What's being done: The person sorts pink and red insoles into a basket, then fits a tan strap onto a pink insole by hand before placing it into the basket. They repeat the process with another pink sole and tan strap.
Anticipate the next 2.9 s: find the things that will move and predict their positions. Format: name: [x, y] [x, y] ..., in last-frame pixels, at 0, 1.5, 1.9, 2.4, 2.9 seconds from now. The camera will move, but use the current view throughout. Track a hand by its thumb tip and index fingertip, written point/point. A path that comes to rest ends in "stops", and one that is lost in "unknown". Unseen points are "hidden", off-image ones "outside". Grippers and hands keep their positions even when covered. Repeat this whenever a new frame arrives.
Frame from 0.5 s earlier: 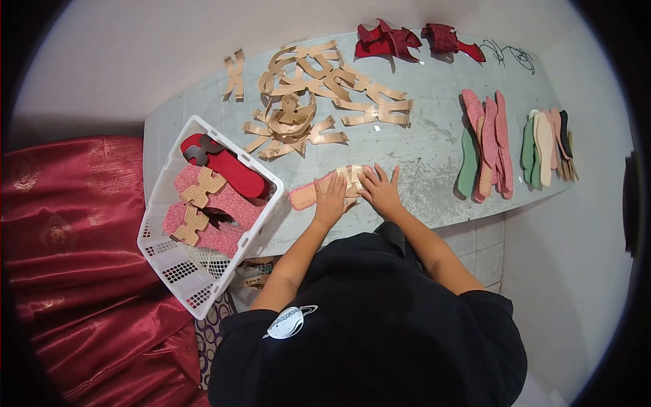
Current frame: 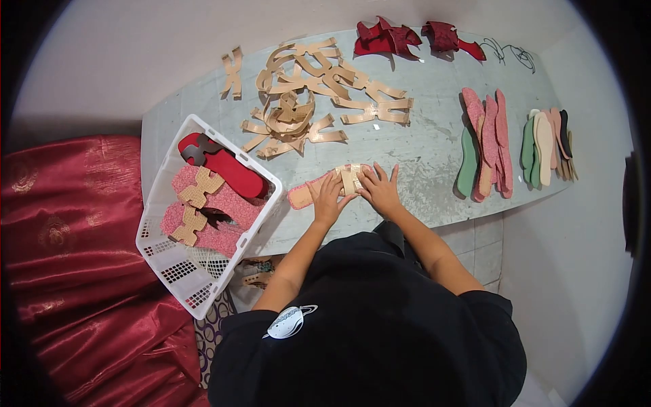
left hand: [354, 197]/[344, 183] [354, 199]/[349, 181] [352, 194]/[352, 176] [354, 200]/[355, 180] [352, 191]/[360, 174]

